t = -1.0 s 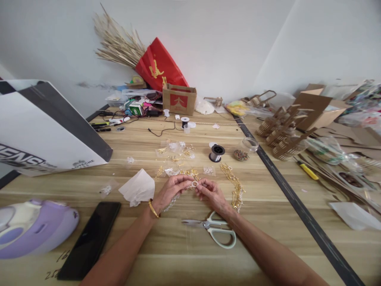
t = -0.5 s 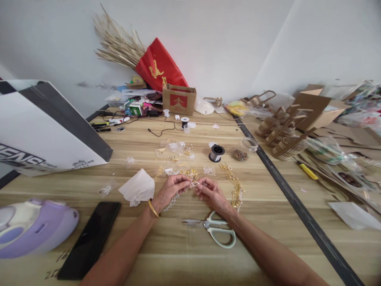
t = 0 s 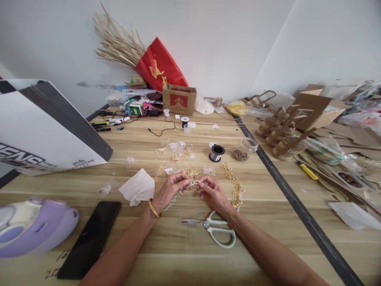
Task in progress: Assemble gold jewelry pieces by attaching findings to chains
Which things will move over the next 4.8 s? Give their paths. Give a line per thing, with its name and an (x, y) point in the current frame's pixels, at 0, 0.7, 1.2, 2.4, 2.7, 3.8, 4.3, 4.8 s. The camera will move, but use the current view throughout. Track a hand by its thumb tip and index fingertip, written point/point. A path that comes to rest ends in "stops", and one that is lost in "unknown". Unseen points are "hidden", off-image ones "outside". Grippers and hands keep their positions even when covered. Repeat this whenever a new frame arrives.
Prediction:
gold and silver chain with ring clasp: (187, 187) (190, 187) (190, 187) (187, 184) (187, 185) (194, 186) (195, 190) (190, 182)
left hand: (190, 181)/(190, 183) (194, 184)/(197, 188) (193, 184)/(195, 188) (187, 178)/(187, 177) (185, 181)/(183, 188) (195, 185)/(196, 188) (198, 186)/(195, 192) (190, 177)/(190, 176)
right hand: (200, 184)/(200, 184) (195, 191)/(192, 179) (193, 194)/(194, 190) (199, 184)/(197, 188) (201, 183)/(201, 188) (202, 184)/(202, 191) (199, 188)/(197, 193) (204, 181)/(203, 185)

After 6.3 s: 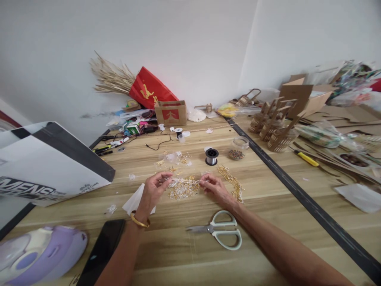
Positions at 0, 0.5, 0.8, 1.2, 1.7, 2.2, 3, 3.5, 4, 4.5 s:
gold and silver chain with ring clasp: (186, 182) (183, 187) (186, 190) (186, 193) (191, 189) (202, 185) (239, 148) (233, 147) (225, 158) (231, 183)
left hand: (174, 180)/(173, 176) (178, 184)/(177, 180) (182, 185)/(185, 184) (183, 184)/(190, 180) (188, 191)/(194, 181) (192, 196)/(200, 189) (197, 202)/(200, 202) stops
right hand: (201, 182)/(201, 183) (194, 195)/(195, 197) (195, 193)/(194, 198) (186, 212)/(181, 199) (200, 191)/(200, 193) (208, 180)/(213, 189) (247, 138)/(246, 147) (236, 135)/(237, 139) (232, 154)/(234, 159) (246, 190)/(247, 197)

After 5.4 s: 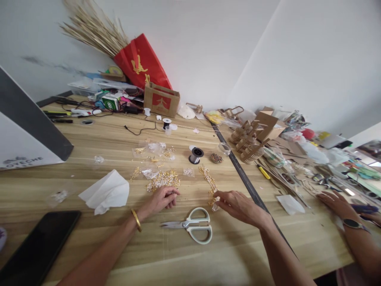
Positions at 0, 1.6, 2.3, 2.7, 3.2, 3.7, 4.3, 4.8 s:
left hand: (179, 196)/(180, 197) (180, 195)/(180, 196) (178, 193)/(178, 194) (164, 176)/(164, 177) (153, 182)/(153, 182) (147, 190)/(150, 190) (150, 189)/(152, 191) (154, 190)/(154, 191)

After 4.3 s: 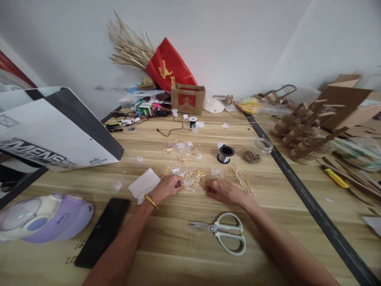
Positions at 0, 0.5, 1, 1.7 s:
right hand: (212, 193)/(211, 195) (221, 201)/(220, 202) unknown

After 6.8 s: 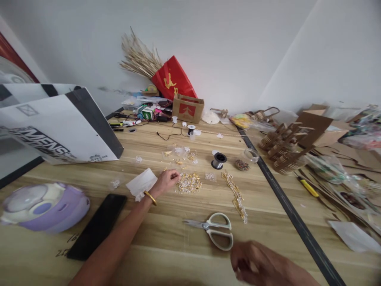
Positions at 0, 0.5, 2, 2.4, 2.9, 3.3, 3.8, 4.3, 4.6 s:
left hand: (181, 178)/(180, 180) (175, 189)/(177, 190) (182, 188)/(182, 190) (181, 188)/(182, 190) (182, 188)/(182, 191) (181, 188)/(182, 191) (182, 188)/(182, 191) (182, 186)/(182, 189) (189, 185)/(190, 186)
right hand: (233, 261)/(229, 262) (196, 183)/(195, 185) (216, 178)/(215, 178) (222, 184)/(221, 186) (229, 190)/(228, 193) (231, 183)/(228, 185) (231, 183)/(229, 184) (234, 182)/(234, 184) (226, 184)/(224, 187)

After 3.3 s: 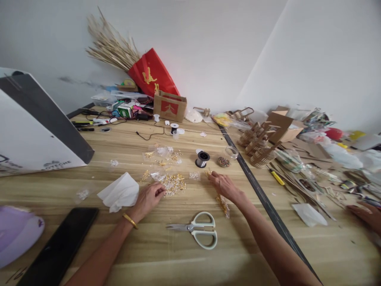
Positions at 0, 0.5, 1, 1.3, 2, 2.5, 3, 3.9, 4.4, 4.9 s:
left hand: (164, 191)/(165, 194) (165, 191)/(165, 194) (164, 189)/(165, 192) (172, 187)/(173, 189) (193, 194)/(194, 197) (194, 200)/(195, 203) (194, 201)/(196, 204) (194, 204)/(198, 206) (195, 204)/(198, 205) (194, 201)/(197, 201)
right hand: (214, 181)/(212, 183) (214, 181)/(212, 182) (217, 180)/(216, 181) (209, 183)/(207, 186) (199, 191)/(196, 193) (210, 181)/(211, 182) (208, 173)/(210, 177) (206, 171)/(207, 173) (209, 169)/(209, 173) (213, 176)/(211, 178)

